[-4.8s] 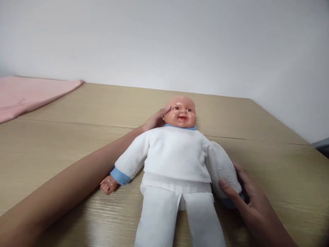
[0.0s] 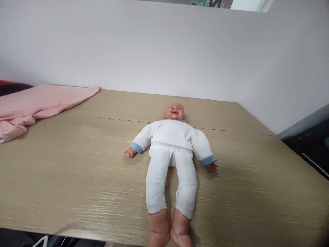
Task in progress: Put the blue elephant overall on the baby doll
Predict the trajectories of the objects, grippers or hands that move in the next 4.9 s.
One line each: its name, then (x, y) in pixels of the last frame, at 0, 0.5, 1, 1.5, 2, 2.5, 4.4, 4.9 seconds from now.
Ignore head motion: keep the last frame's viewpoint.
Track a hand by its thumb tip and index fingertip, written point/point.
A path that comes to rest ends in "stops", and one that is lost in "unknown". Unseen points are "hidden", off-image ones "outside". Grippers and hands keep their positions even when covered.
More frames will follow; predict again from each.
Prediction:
blue elephant overall: hidden (202, 244) (189, 171) (186, 146) (181, 134) (178, 143) (181, 138) (190, 128)

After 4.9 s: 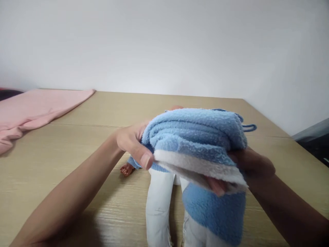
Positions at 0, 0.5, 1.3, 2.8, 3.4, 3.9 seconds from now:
blue elephant overall: (200, 158) (207, 199) (183, 209) (176, 227) (175, 200) (183, 224)
left hand: (149, 178)/(151, 162) (172, 184)/(168, 170) (164, 197)/(162, 182) (146, 229)/(152, 207) (150, 190)/(153, 168) (150, 163)/(150, 155)

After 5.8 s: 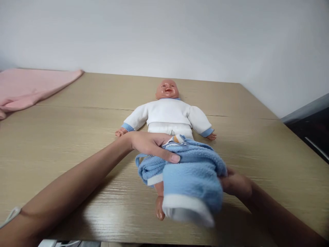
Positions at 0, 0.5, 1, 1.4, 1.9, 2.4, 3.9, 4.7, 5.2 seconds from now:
blue elephant overall: (188, 177) (184, 169) (180, 163) (192, 168) (195, 180) (197, 195) (199, 195) (198, 192) (197, 181)
left hand: (180, 163)/(171, 162) (175, 162)/(177, 163) (183, 155)/(189, 160) (193, 185)/(194, 170) (183, 185)/(193, 169) (177, 181)/(191, 165) (185, 183)/(184, 169) (188, 183)/(190, 172) (190, 185)/(194, 177)
right hand: (206, 188)/(185, 176) (221, 185)/(200, 188) unknown

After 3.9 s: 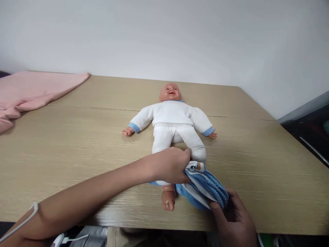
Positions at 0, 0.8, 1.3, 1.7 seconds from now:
blue elephant overall: (202, 187) (201, 185) (200, 174) (195, 167)
left hand: (189, 177)/(188, 164) (192, 176)/(194, 167) (194, 177)/(198, 170) (188, 175)/(185, 163)
right hand: (211, 193)/(211, 189) (209, 192)/(208, 181) (204, 182)/(213, 163) (203, 169)/(199, 163)

